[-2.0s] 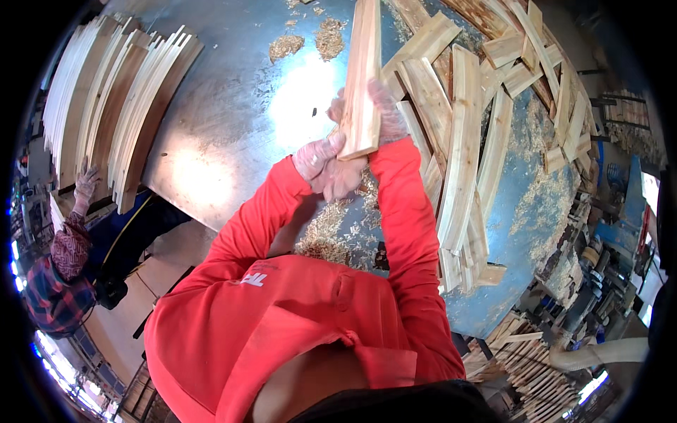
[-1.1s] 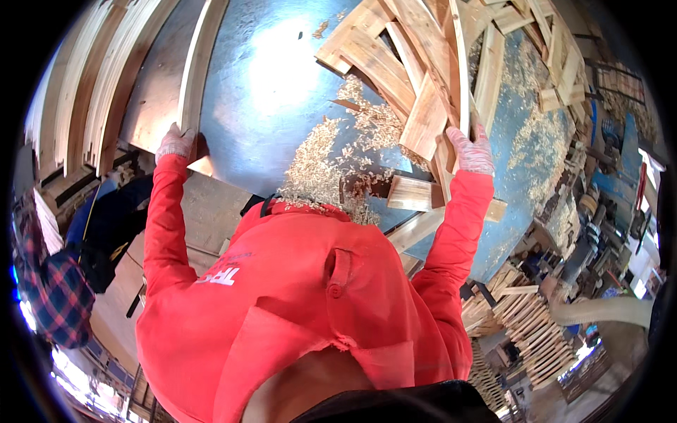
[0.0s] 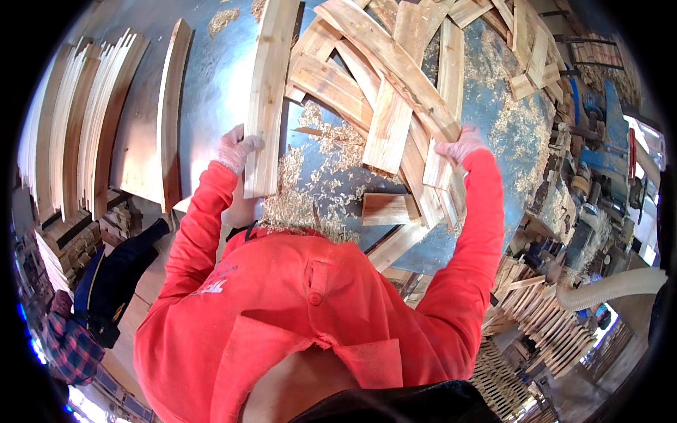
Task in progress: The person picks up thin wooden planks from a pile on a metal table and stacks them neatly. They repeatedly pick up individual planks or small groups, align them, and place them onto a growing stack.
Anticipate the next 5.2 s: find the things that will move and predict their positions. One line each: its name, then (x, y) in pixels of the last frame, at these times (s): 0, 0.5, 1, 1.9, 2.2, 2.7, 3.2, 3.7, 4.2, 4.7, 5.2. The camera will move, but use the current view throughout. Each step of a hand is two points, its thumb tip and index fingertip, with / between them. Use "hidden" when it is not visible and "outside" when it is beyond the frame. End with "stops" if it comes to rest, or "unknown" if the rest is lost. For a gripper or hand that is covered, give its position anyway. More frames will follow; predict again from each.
wide knotty plank: (269, 95) (265, 77) (262, 45) (246, 121) (256, 131) (274, 110) (219, 112) (215, 114) (184, 113) (179, 133) (162, 137)
long pale plank: (389, 66) outside (404, 72) (391, 66) (301, 107) (234, 108) (235, 102) (233, 105) (200, 107) (200, 123) (198, 114)
wide pale plank: hidden hidden hidden (421, 166) (421, 166) (409, 148) (364, 131) (244, 108) (212, 107) (210, 123) (205, 115)
pair of pale planks: hidden hidden hidden (436, 132) (436, 132) (436, 132) (436, 132) (426, 118) (426, 68) (447, 68) (247, 124)
left hand: (256, 142)/(258, 129) (267, 151)/(270, 139) (253, 134)/(252, 122) (238, 125)/(241, 117) (249, 140)/(251, 133) (230, 141)/(225, 131) (225, 175)/(205, 158) (235, 174)/(208, 153) (201, 185)/(174, 178) (206, 186)/(178, 173) (208, 184)/(174, 171)
right hand: (439, 151)/(464, 124) outside (390, 103)/(436, 89) (359, 139)/(396, 107) (266, 175)/(299, 131) (412, 203)/(456, 192) (380, 183)/(377, 166) (388, 152)/(430, 132) (453, 145)/(477, 113) (462, 144)/(490, 104) (220, 134)/(236, 115)

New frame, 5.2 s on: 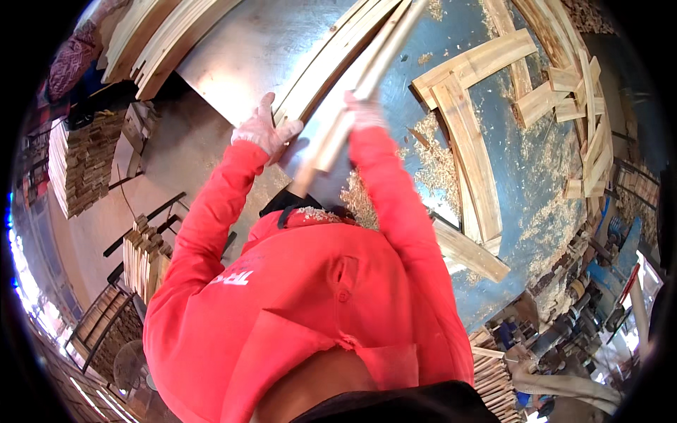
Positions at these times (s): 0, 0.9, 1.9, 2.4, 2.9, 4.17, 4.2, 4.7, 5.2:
wide knotty plank: (317, 55) (379, 52) (433, 60) (433, 60) (433, 60) hidden hidden hidden hidden
long pale plank: (327, 58) (328, 31) (369, 21) (369, 21) (369, 21) hidden hidden hidden hidden
wide pale plank: (335, 63) (332, 39) (376, 28) (376, 28) (376, 28) hidden hidden hidden hidden
pair of pale planks: (360, 95) (340, 52) (389, 32) (389, 32) (389, 32) hidden hidden hidden hidden
small bunch of tan planks: (465, 252) (442, 276) (431, 288) (499, 263) (387, 135) hidden hidden hidden hidden
broad tan plank: (474, 63) (474, 63) (485, 150) (464, 169) (367, 117) hidden hidden hidden hidden
large bundle of planks: hidden hidden hidden hidden hidden (403, 14) outside (347, 51) (255, 35)
left hand: (300, 129)/(264, 95) (300, 104)/(281, 54) (438, 95)/(476, 87) (393, 165)/(401, 165) (343, 156)/(338, 148) outside outside (293, 38)/(309, 39) (204, 49)/(197, 44)
right hand: (344, 90)/(361, 82) (492, 249)/(501, 274) (414, 286)/(433, 298) (467, 261)/(464, 256) (381, 123)/(376, 116) outside outside (354, 65)/(388, 58) (223, 80)/(280, 56)

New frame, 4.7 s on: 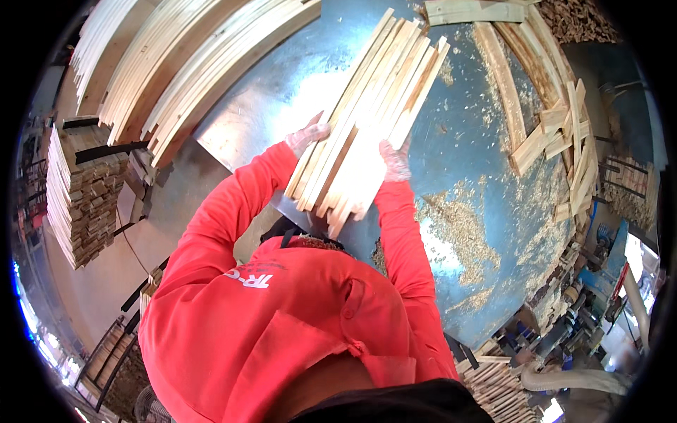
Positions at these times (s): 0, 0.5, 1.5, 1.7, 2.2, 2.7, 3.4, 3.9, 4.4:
large bundle of planks: (368, 122) (274, 100) (264, 115) (259, 121) (280, 112) (248, 105) stops
reddish tan plank: hidden hidden (232, 93) (223, 98) (343, 148) (334, 125) (371, 148) (389, 50) (400, 48)
thin tan plank: hidden hidden hidden hidden hidden (227, 108) (364, 143) (382, 54) (394, 47)
left hand: (327, 120)/(334, 112) (225, 117)/(214, 107) (177, 161)/(192, 159) (170, 176)/(167, 173) (191, 178)/(200, 175) (148, 204)/(152, 186) (323, 216)/(318, 200) (173, 198)/(185, 201) (144, 237)/(149, 211)
right hand: (381, 144)/(406, 128) (250, 153)/(302, 124) (320, 2)/outside outside (362, 14)/(369, 8) outside (398, 108)/(421, 114) (377, 15)/(371, 22) (411, 24)/(389, 12)

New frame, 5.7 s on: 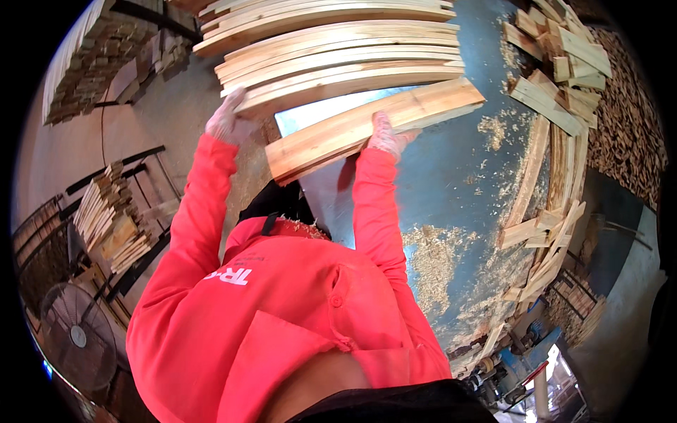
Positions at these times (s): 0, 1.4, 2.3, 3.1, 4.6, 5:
large bundle of planks: (338, 66) (346, 48) stops
reddish tan plank: (376, 127) (385, 135) (385, 136) (420, 124) (404, 157) (401, 94)
thin tan plank: (376, 137) (387, 142) (388, 143) (422, 133) (405, 162) (402, 104)
thin pale plank: (370, 121) (381, 127) (381, 128) (421, 116) (405, 151) (402, 85)
long knotty plank: hidden hidden (293, 7) (485, 163) (503, 285) (503, 285)
left hand: (245, 100)/(247, 92) (268, 109)/(263, 93) (145, 53)/(168, 54) (366, 170)/(374, 115) (367, 175)/(369, 150) (328, 122)/(344, 75)
right hand: (374, 112)/(416, 129) (371, 119)/(426, 138) (373, 121)/(425, 138) (419, 217)/(453, 228) (350, 349)/(349, 351) (427, 283)/(438, 278)

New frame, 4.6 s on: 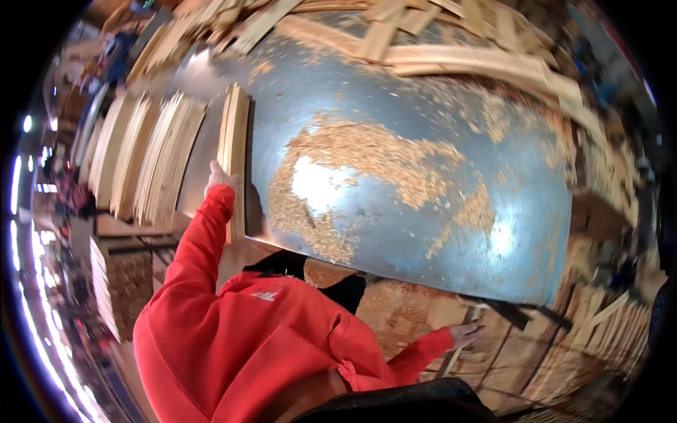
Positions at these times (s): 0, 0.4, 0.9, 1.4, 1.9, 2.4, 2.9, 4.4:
reddish tan plank: (234, 148) (206, 138) (206, 142) (205, 140) (200, 139) (167, 137) (147, 137) hidden
thin tan plank: (241, 148) (212, 139) (211, 144) (209, 141) (203, 139) (170, 136) (149, 138) hidden
thin pale plank: (226, 146) (201, 136) (202, 141) (200, 139) (196, 138) (163, 138) (143, 136) hidden
orange-grained plank: (320, 35) (320, 35) (308, 32) (287, 118) (209, 134) (176, 130) (158, 139) hidden
left hand: (235, 179)/(218, 170) (199, 188)/(182, 167) (194, 192)/(177, 172) (197, 184)/(182, 171) (200, 187)/(182, 169) (165, 186)/(150, 170) (134, 182)/(121, 160) (193, 133)/(188, 130)
right hand: (476, 324)/(483, 326) (336, 158)/(346, 143) (331, 54)/(346, 36) (355, 96)/(346, 90) (220, 123)/(207, 104) (223, 170)/(227, 170) (191, 190)/(198, 178) (358, 122)/(414, 118)

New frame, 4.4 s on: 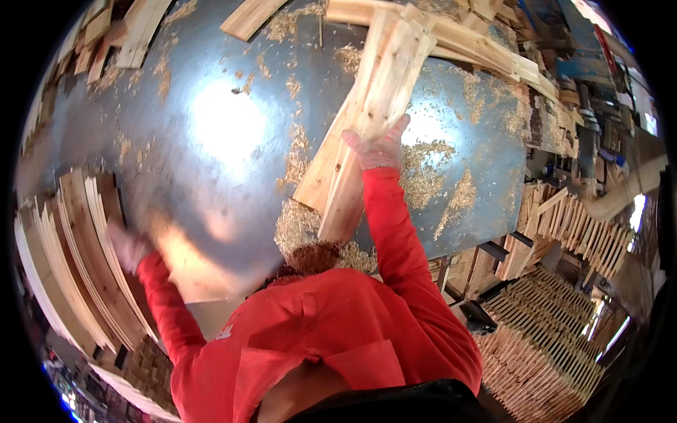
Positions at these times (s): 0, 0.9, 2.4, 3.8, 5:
bunch of wide knotty planks: (370, 122) (259, 170) (190, 223) (171, 237) (125, 246)
pinkish pale plank: hidden (397, 46) (272, 150) (191, 202) (143, 238)
left hand: (131, 219)/(120, 217) (252, 165)/(245, 159) (198, 226)/(185, 217) (243, 236)/(191, 226) (172, 295)/(138, 292)
right hand: (348, 134)/(408, 119) (273, 164)/(300, 128) (303, 138)/(288, 143) (232, 188)/(230, 176) (160, 265)/(158, 234)

